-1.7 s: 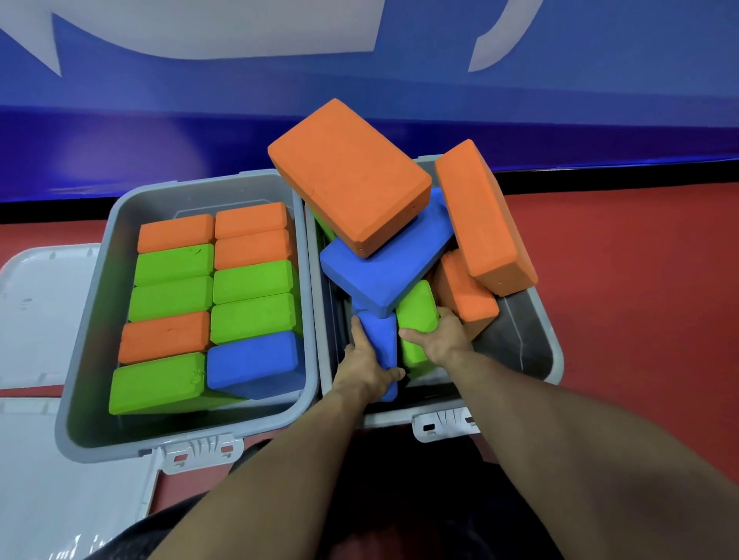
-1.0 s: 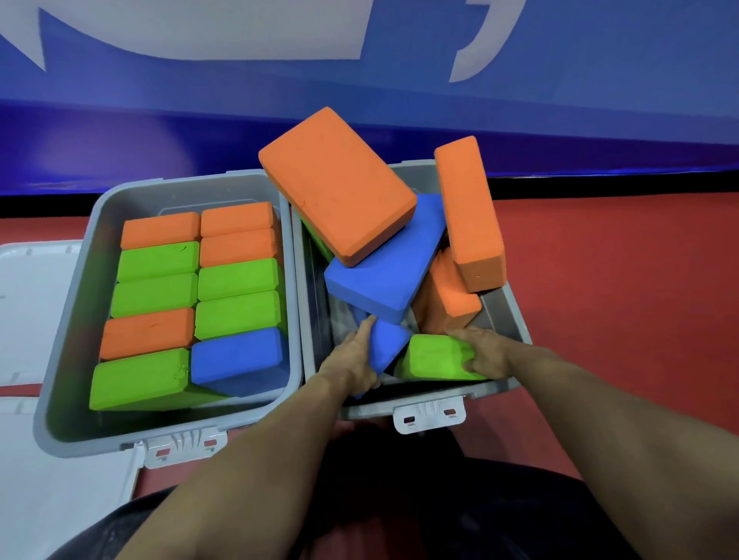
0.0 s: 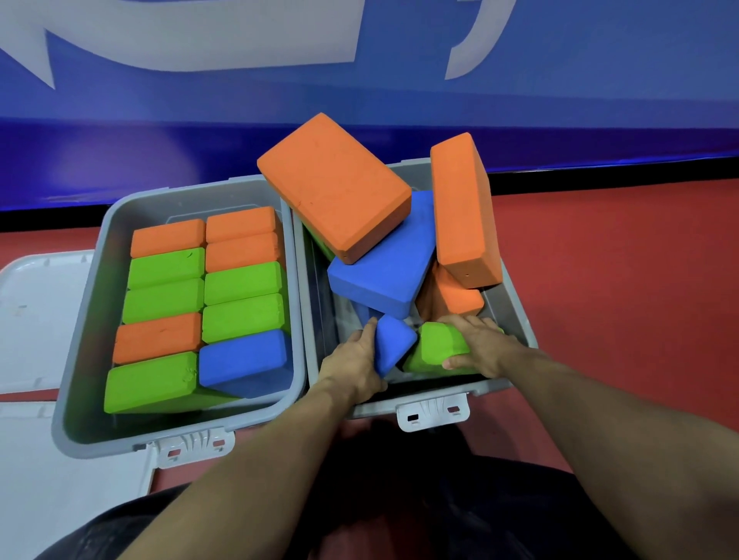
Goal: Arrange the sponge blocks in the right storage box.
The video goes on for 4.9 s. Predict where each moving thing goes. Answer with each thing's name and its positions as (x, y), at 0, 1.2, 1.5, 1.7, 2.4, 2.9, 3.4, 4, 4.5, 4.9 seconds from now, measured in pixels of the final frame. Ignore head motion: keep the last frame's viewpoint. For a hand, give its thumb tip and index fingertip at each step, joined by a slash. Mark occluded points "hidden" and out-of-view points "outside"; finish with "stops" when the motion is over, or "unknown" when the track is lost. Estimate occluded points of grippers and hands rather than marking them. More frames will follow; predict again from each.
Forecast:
blue sponge block: (389, 344) (389, 338) (396, 336) (393, 339) (379, 372) (379, 386) (367, 376) (374, 421) (371, 392) (376, 389)
green sponge block: (445, 345) (463, 361) (458, 350) (449, 350) (432, 383) (434, 397) (437, 377) (438, 389) (437, 375) (434, 375)
left hand: (382, 387)/(372, 316) (382, 372)/(367, 312) (390, 373)/(369, 318) (385, 375)/(364, 319) (370, 408)/(363, 346) (376, 420)/(364, 358) (372, 410)/(360, 350) (358, 429)/(388, 377) (358, 413)/(378, 355) (361, 402)/(381, 350)
right hand: (442, 365)/(437, 320) (433, 335)/(430, 282) (443, 351)/(443, 312) (426, 362)/(429, 319) (418, 411)/(427, 367) (427, 425)/(421, 364) (427, 397)/(425, 342) (429, 413)/(418, 353) (425, 396)/(417, 341) (422, 397)/(413, 343)

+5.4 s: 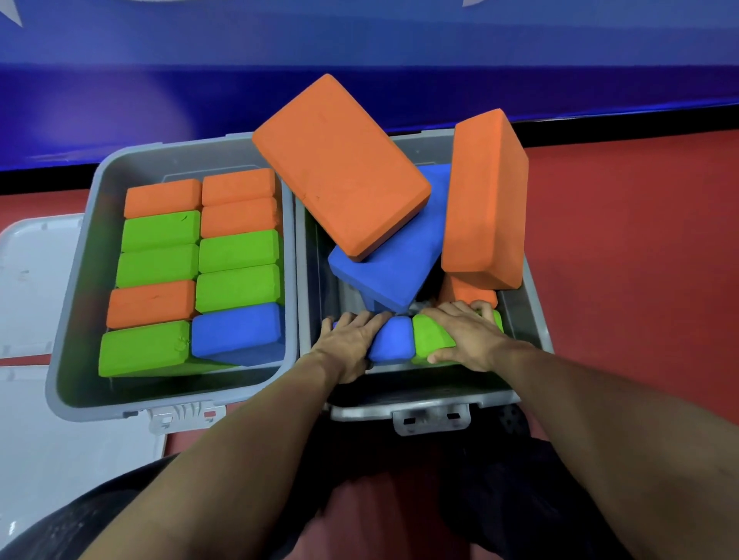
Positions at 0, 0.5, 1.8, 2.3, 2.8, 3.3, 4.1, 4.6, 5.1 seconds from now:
green sponge block: (441, 336) (459, 338) stops
orange sponge block: (485, 199) (485, 199) (521, 203) (522, 178) (476, 95) (420, 182) (408, 222) (404, 239) (402, 223)
blue sponge block: (395, 252) (395, 252) (387, 224) (449, 160) stops
left hand: (368, 364)/(389, 312) (414, 300)/(400, 306) (341, 239)/(333, 243) (423, 233)/(380, 240) (451, 181)/(422, 201) (373, 145)/(335, 130) (415, 222)/(363, 126) (412, 249)/(378, 152) (405, 218)/(353, 148)
right hand: (426, 354)/(420, 305) (429, 341)/(445, 297) (506, 220)/(504, 249) (508, 208)/(502, 238) (493, 181)/(472, 215) (498, 154)/(561, 143) (461, 219)/(503, 208) (455, 246)/(466, 225) (454, 256)/(465, 227)

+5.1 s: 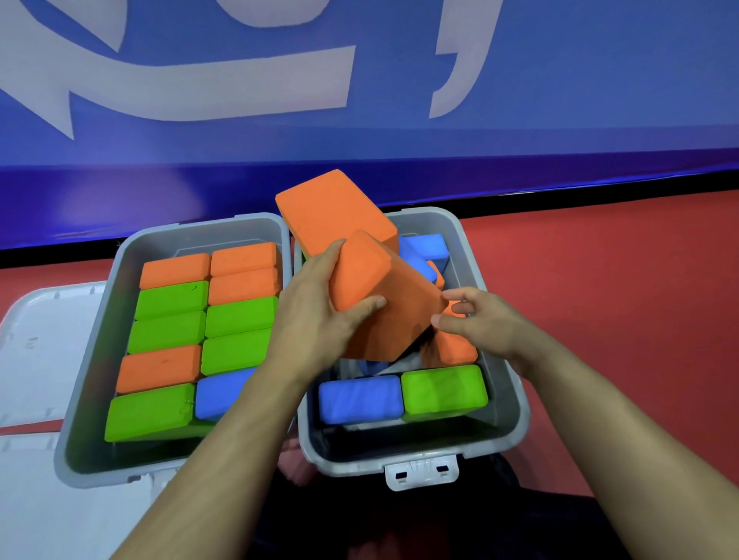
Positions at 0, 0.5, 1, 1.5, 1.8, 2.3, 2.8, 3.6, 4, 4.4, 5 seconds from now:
orange sponge block: (333, 212) (333, 212) (333, 212) (333, 212) (333, 212) (333, 212) (333, 212) (333, 212) (333, 212) (333, 212) (307, 221)
orange sponge block: (385, 296) (385, 298) (371, 284) (369, 282) (368, 283) (371, 287) (356, 285) (472, 210) (454, 243) (458, 245) (447, 248)
orange sponge block: (453, 341) (452, 330) (444, 324) (427, 346) (427, 356) (429, 353) (427, 347) stops
left hand: (384, 297)/(343, 242) (385, 299)/(347, 239) (369, 286)/(332, 224) (365, 282)/(324, 217) (366, 284)/(327, 220) (375, 290)/(338, 226) (352, 278)/(308, 214) (254, 223)/(267, 234) (297, 234)/(286, 239) (311, 241)/(296, 246) (305, 244)/(297, 256)
right hand: (429, 322)/(438, 296) (436, 339)/(468, 317) (425, 341)/(463, 323) (444, 364)/(429, 316) (427, 372)/(422, 334) (432, 353)/(427, 330) (442, 341)/(441, 290) (481, 239)/(478, 260) (465, 256)/(460, 276) (481, 265)/(499, 302) (353, 229)/(380, 236)

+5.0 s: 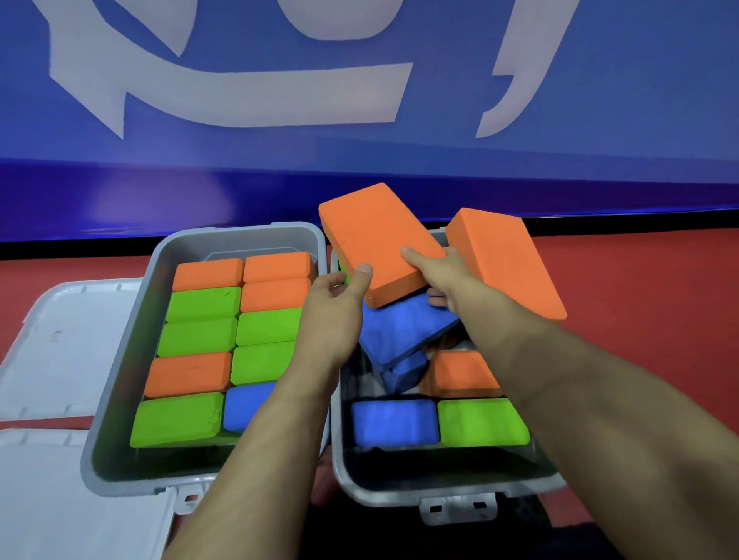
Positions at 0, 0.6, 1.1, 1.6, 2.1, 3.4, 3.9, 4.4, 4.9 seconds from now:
orange sponge block: (381, 241) (288, 289) (342, 263) (355, 258) (365, 269) (300, 224) (276, 232) (317, 256) (322, 244)
blue sponge block: (404, 324) (404, 324) (404, 324) (404, 324) (413, 315) (384, 319) (396, 289) (493, 268) (494, 264)
left hand: (366, 262)/(349, 272) (342, 257)/(324, 273) (335, 258)/(323, 274) (334, 265)/(326, 274) (344, 284)/(348, 299) (286, 230)/(296, 245) (268, 239)/(277, 252) (305, 259)/(305, 278) (313, 245)/(309, 269)
right hand: (402, 247)/(425, 254) (326, 324)/(336, 325) (373, 289)/(405, 293) (359, 282)/(373, 295) (429, 309)/(435, 334) (397, 324)/(394, 341) (416, 284)/(419, 304) (509, 279)/(508, 291) (411, 290)/(423, 303)

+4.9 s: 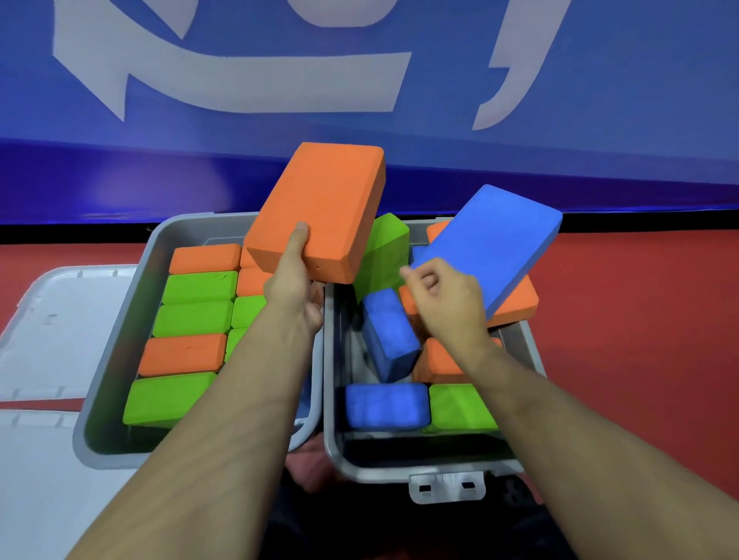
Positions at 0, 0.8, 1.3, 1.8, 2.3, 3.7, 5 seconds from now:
orange sponge block: (318, 209) (299, 195) (304, 196) (316, 197) (328, 206) (370, 274) (388, 290)
blue sponge block: (390, 333) (366, 329) (374, 349) (373, 357) (378, 363) (398, 357) (398, 357)
left hand: (310, 222)/(305, 248) (287, 213)/(301, 238) (293, 212)/(304, 237) (306, 212)/(311, 237) (315, 218)/(318, 243) (369, 304)/(363, 227) (383, 315)/(386, 248)
right hand: (405, 269)/(416, 283) (370, 347)/(397, 314) (390, 370)/(386, 325) (383, 401)/(380, 331) (405, 430)/(384, 343) (435, 357)/(432, 302) (455, 318)/(463, 268)

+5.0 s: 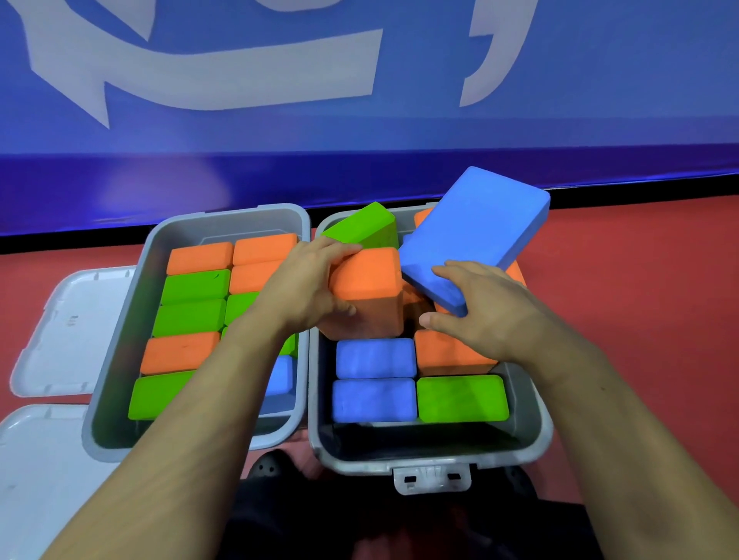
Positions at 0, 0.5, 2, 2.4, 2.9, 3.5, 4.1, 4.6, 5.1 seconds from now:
orange sponge block: (361, 286) (374, 296) (370, 314) stops
orange sponge block: (512, 274) (512, 274) (512, 274) (469, 254) (465, 255) (460, 255) (440, 247) (465, 293) (452, 296)
blue sponge block: (475, 234) (472, 235) (470, 237) (352, 210) (297, 269) (297, 269) (297, 268) (292, 227) (317, 206)
left hand: (354, 312)/(357, 243) (371, 324)/(374, 259) (447, 259)/(442, 285) (331, 243)/(333, 251) (290, 304)/(296, 319) (274, 301)/(252, 321) (307, 293)/(275, 321) (287, 249)/(231, 268) (310, 225)/(250, 235)
right hand: (420, 315)/(434, 261) (418, 316)/(431, 263) (456, 271)/(475, 230) (474, 269)/(503, 236) (471, 283)/(528, 287) (472, 284)/(527, 281) (456, 249)/(486, 187) (481, 311)/(474, 240) (443, 315)/(443, 258)

